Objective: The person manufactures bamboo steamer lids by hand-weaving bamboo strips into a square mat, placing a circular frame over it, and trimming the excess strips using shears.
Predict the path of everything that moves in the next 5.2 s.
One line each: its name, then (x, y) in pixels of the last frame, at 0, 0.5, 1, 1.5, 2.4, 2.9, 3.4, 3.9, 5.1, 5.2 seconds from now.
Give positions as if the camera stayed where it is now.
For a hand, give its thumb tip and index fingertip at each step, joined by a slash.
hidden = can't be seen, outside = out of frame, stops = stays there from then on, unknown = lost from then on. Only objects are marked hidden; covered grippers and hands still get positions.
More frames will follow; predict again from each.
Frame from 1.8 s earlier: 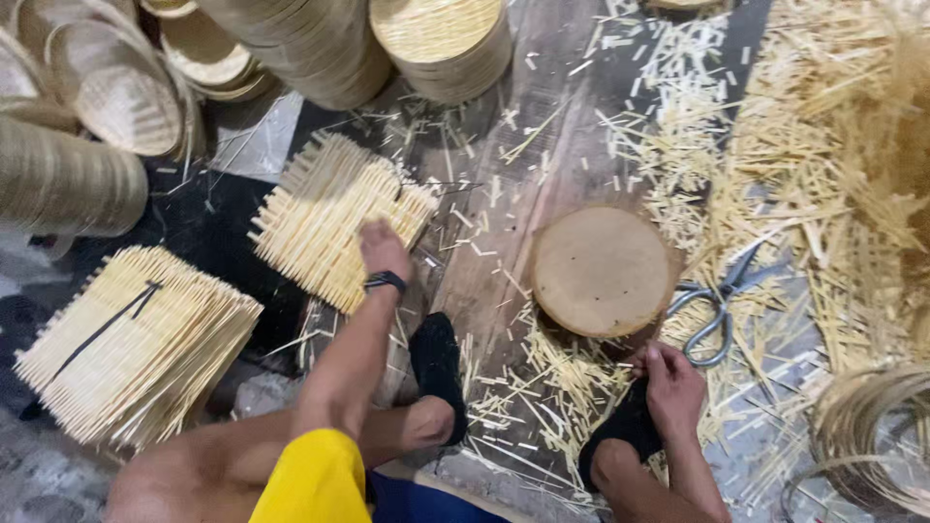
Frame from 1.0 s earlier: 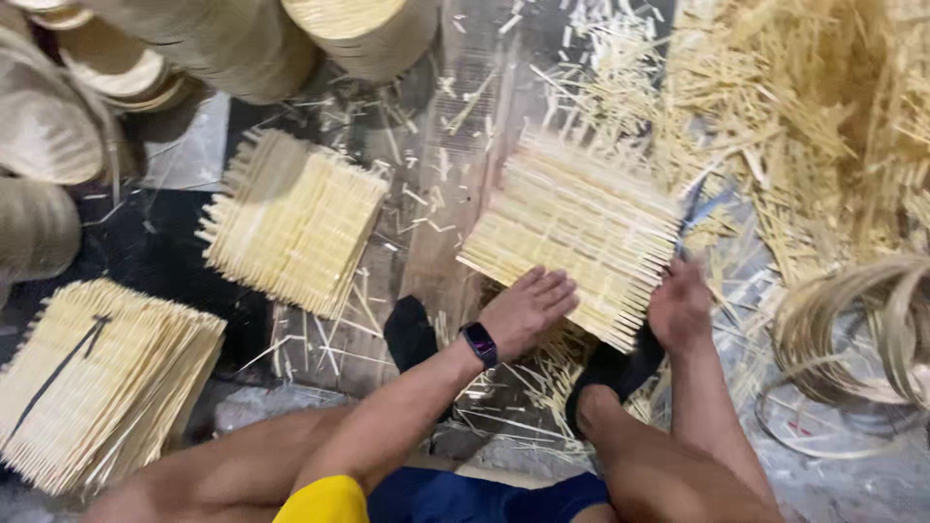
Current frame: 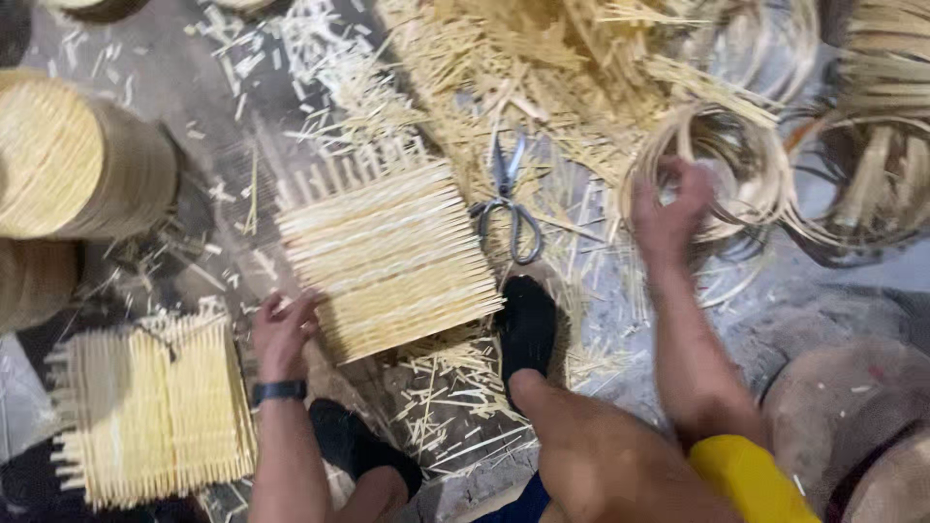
thin bamboo hoop: hidden (844, 198) (515, 233) (444, 357) (407, 280) (390, 283) (384, 248) (408, 232) (406, 238) (407, 241)
left hand: (309, 299)/(283, 295) (261, 293)/(230, 289) (362, 189)/(399, 170) (330, 260)/(381, 273) (282, 249)/(317, 256) (280, 246)/(298, 270) (284, 262)/(291, 250) (345, 257)/(332, 247) (343, 261)/(335, 257) (343, 263)/(337, 258)
right hand: (633, 187)/(658, 172) (780, 237)/(779, 234) (663, 185)/(643, 207) (383, 288)/(367, 275) (462, 193)/(501, 208) (443, 177)/(444, 224) (455, 196)/(452, 187) (466, 206)/(470, 190) (463, 210)/(470, 198) (463, 211)/(470, 199)

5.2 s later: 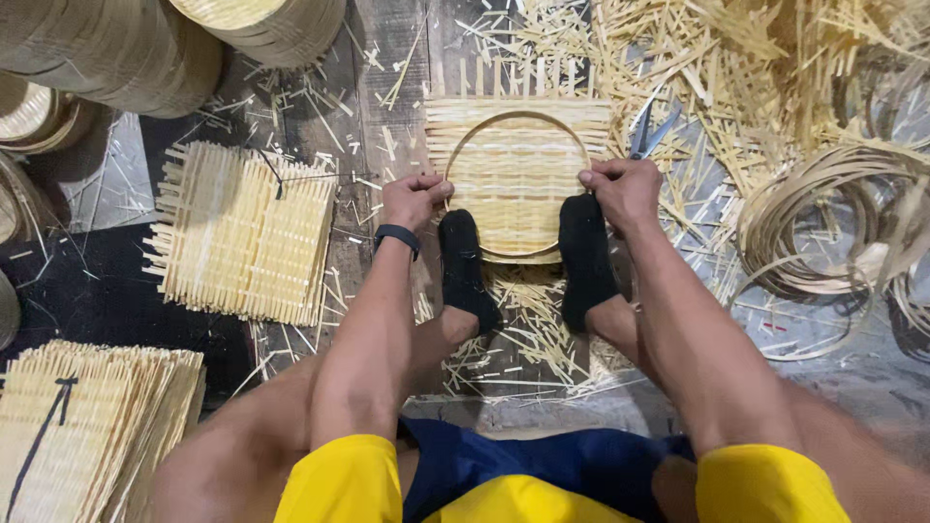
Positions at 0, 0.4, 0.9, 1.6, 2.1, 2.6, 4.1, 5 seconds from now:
woven bamboo mat: (517, 177) (522, 166) (533, 172) (522, 193) (526, 195) (553, 141) (569, 141) (550, 196)
thin bamboo hoop: (517, 186) (528, 183) (532, 189) (522, 194) (524, 198) hidden (557, 154) (541, 202)
round wooden mold with handle: hidden hidden hidden hidden hidden (525, 198) (560, 156) (544, 202)
large metal shears: (645, 142) (645, 142) (645, 142) (645, 142) (645, 142) (645, 142) (712, 146) (628, 166)
left hand: (448, 186)/(442, 180) (458, 176)/(445, 160) (522, 124)/(524, 123) (523, 117)/(521, 123) (518, 119)/(511, 122) (552, 166)/(532, 137) (592, 218)/(567, 131) (561, 232)/(526, 153)
right hand: (586, 174)/(596, 166) (508, 225)/(531, 170) (486, 259)/(486, 207) (530, 135)/(534, 122) (558, 117)/(562, 136) (766, 203)/(772, 213) (682, 182)/(689, 183) (633, 189)/(647, 176)

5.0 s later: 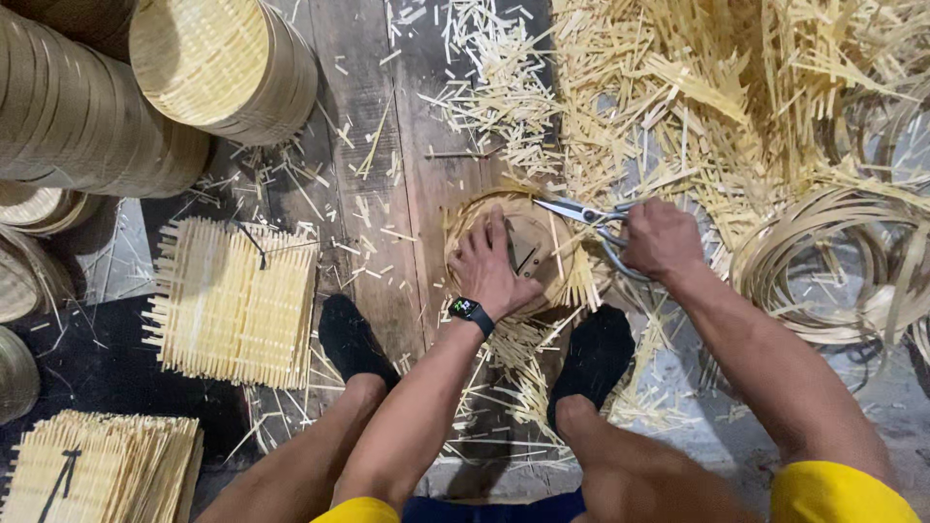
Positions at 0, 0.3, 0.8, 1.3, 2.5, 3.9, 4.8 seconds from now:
woven bamboo mat: (516, 254) (516, 257) (505, 269) (497, 261) (506, 260) (505, 271) (498, 278)
thin bamboo hoop: (513, 254) (513, 257) (505, 269) (503, 261) (511, 260) (504, 271) (498, 278)
round wooden mold with handle: (516, 254) (516, 258) (508, 266) (506, 261) (512, 261) (506, 271) (500, 281)
large metal shears: (599, 221) (584, 211) (588, 217) (591, 217) (589, 217) (567, 225) (561, 223)
left hand: (537, 284)/(494, 205) (534, 292)/(513, 208) (536, 294)/(487, 217) (518, 300)/(497, 219) (530, 302)/(539, 249) (513, 288)/(489, 227) (497, 296)/(533, 261)
right hand: (620, 232)/(638, 215) (611, 227)/(634, 215) (607, 230)/(631, 217) (603, 232)/(636, 220) (613, 233)/(636, 215) (594, 239)/(618, 221) (583, 235)/(605, 219)

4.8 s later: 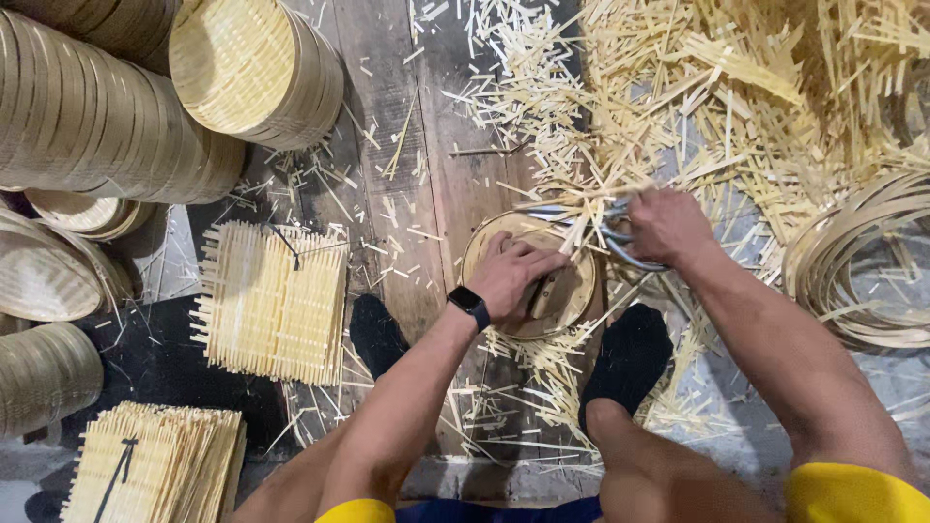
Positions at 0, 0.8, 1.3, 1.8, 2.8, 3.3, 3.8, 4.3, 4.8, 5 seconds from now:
woven bamboo mat: (529, 273) (546, 277) (536, 279) (535, 280) (516, 258) (516, 251) (492, 255) (459, 244) outside outside
thin bamboo hoop: (529, 273) (546, 277) (536, 279) (535, 280) (516, 258) (516, 254) (492, 255) (459, 244) outside outside
round wooden mold with handle: (530, 276) (546, 276) (537, 278) (538, 276) (533, 253) (537, 254) (584, 258) (692, 281) (611, 258) (550, 251)
large metal shears: (596, 216) (746, 187) stops
left hand: (528, 292)/(565, 256) (554, 208)/(547, 209) (510, 208)/(506, 209) (479, 263)/(470, 260) (492, 289)/(489, 283) (471, 244)/(480, 234) (423, 237)/(438, 234) (432, 249)/(443, 246) (556, 231)/(565, 230) (482, 237)/(479, 227)
right hand: (620, 229)/(645, 213) (601, 251)/(606, 254) (593, 263)/(605, 267) (597, 277)/(604, 281) (585, 280)/(606, 261) (537, 268)/(550, 250) (637, 259)/(598, 237) (744, 290)/(700, 265) (680, 272)/(637, 254) (602, 277)/(591, 262)

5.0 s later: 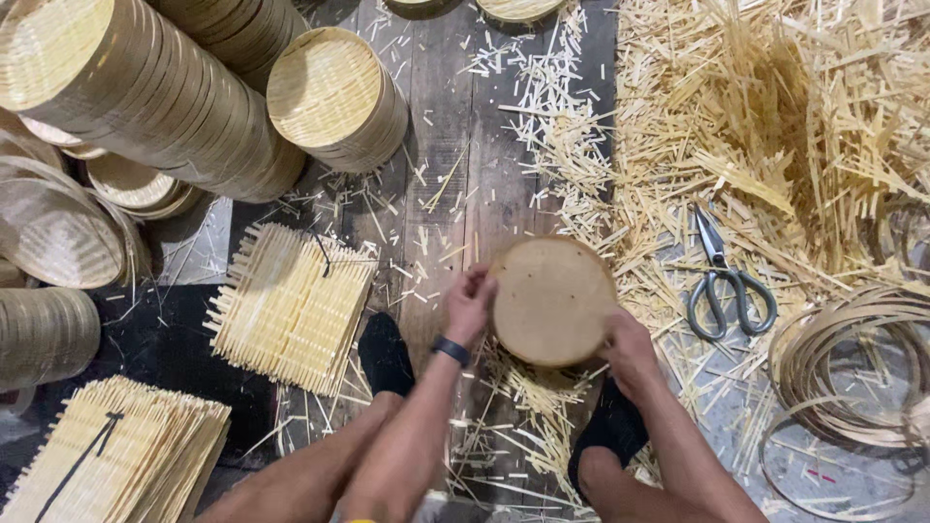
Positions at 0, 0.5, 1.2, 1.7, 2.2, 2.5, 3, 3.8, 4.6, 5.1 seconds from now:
woven bamboo mat: (294, 309) (290, 298) (539, 271) (537, 274) (532, 278) (540, 276) (543, 269) stops
thin bamboo hoop: hidden hidden hidden hidden hidden outside (687, 300) (555, 364) (522, 294) (535, 274)
round wooden mold with handle: (551, 301) (532, 287) hidden hidden hidden hidden hidden hidden hidden hidden
left hand: (492, 279)/(489, 271) (336, 317)/(326, 308) (523, 359)/(554, 346) (475, 283)/(467, 273) (478, 286)/(458, 269) (483, 266)/(444, 236) (567, 201)/(602, 205) (488, 234)/(511, 284) (439, 206)/(436, 234) (469, 252)/(465, 249)
right hand: (597, 328)/(587, 315) (616, 323)/(603, 328) (595, 299)/(600, 291) (593, 298)/(601, 291) (890, 371)/outside outside (862, 302)/(853, 277) (506, 294)/(527, 260) (634, 241)/(593, 268) (604, 269)/(613, 253)

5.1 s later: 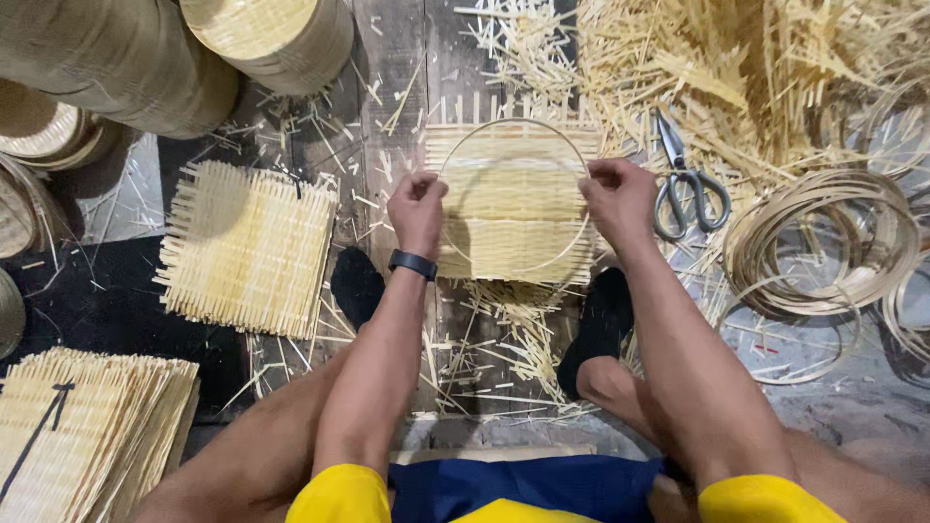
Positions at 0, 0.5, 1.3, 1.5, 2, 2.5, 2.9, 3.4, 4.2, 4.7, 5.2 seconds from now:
woven bamboo mat: (513, 198) (513, 198) (513, 198) (513, 198) (533, 189) (531, 188) (516, 216) (506, 190) (519, 211) (532, 212) (543, 223)
thin bamboo hoop: (513, 198) (511, 198) (514, 199) (515, 203) (529, 203) (527, 196) (516, 211) (506, 190) (518, 213) (531, 214) (540, 223)
large metal shears: (680, 174) (680, 174) (680, 174) (680, 174) (680, 174) (680, 174) (680, 174) (680, 174) (670, 213) (621, 221) (604, 207)
left hand: (441, 181)/(435, 179) (445, 197)/(436, 189) (450, 197)/(442, 196) (450, 201)/(443, 199) (519, 138)/(518, 127) (518, 136)/(516, 130) (517, 134)/(509, 146) (520, 157)/(507, 133) (546, 220)/(479, 172) (568, 238)/(525, 171) (577, 250)/(544, 188)
right hand: (583, 184)/(590, 167) (579, 193)/(588, 182) (580, 199)/(584, 195) (582, 201)/(590, 194) (473, 276)/(482, 213) (481, 272)/(483, 218) (546, 139)/(552, 168) (690, 126)/(699, 147) (664, 253)/(673, 238) (623, 238)/(645, 214) (620, 221)/(645, 211)

